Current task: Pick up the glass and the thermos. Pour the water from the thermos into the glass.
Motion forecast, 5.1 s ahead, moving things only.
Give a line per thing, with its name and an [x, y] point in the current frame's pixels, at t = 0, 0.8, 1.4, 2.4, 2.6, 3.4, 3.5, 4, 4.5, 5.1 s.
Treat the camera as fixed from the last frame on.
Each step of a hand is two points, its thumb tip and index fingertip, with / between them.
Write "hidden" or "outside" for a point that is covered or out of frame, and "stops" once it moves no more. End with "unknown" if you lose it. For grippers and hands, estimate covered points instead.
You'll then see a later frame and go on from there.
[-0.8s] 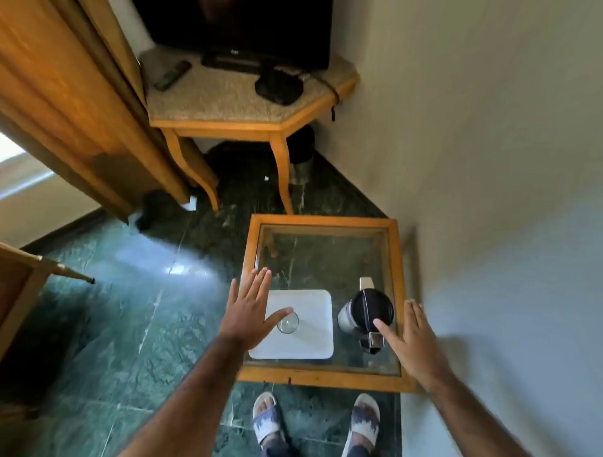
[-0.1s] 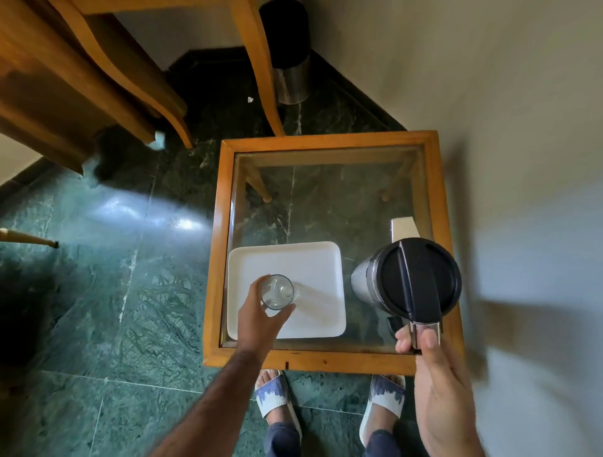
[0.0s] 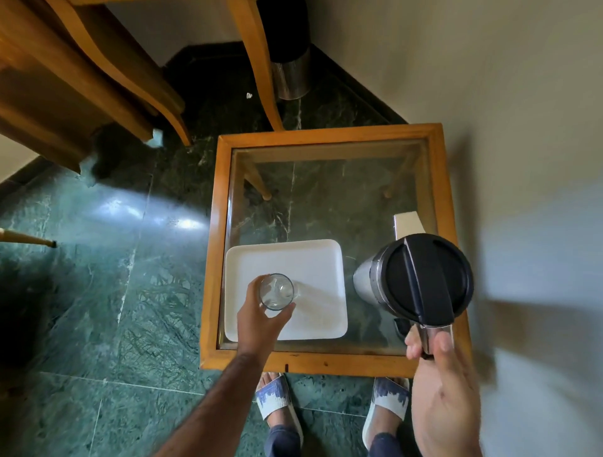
clear drinking glass: [276, 292] [252, 199] hidden hidden hidden hidden hidden hidden hidden hidden
left hand: [293, 309]/[273, 282] [305, 265]/[252, 152] unknown

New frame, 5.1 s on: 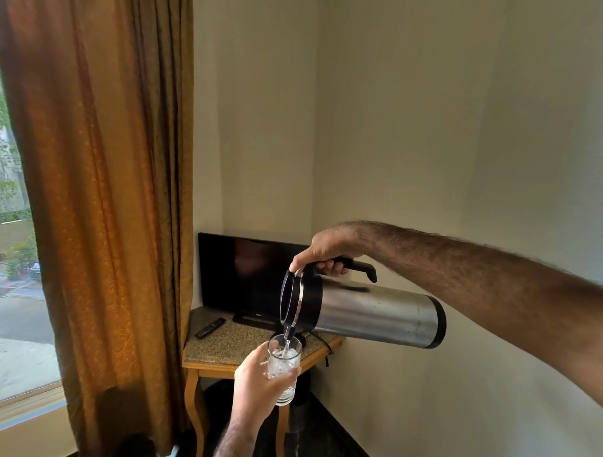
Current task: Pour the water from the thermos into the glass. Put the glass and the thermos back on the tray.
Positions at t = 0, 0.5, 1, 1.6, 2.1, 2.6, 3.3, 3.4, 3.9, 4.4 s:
clear drinking glass: [284, 369] [282, 374] [278, 382] [276, 390] [277, 415] outside outside outside outside outside
steel thermos with black lid: [362, 310] [362, 316] [359, 326] [358, 344] [346, 404] outside outside outside outside outside
left hand: [298, 373]/[282, 344] [295, 378]/[280, 348] [294, 387]/[282, 359] [294, 398]/[281, 367] [296, 428]/[273, 391] outside outside outside outside outside
right hand: [291, 271]/[319, 264] [290, 275]/[317, 267] [287, 282]/[313, 275] [294, 289]/[324, 286] [352, 321]/[367, 358] outside outside outside outside outside

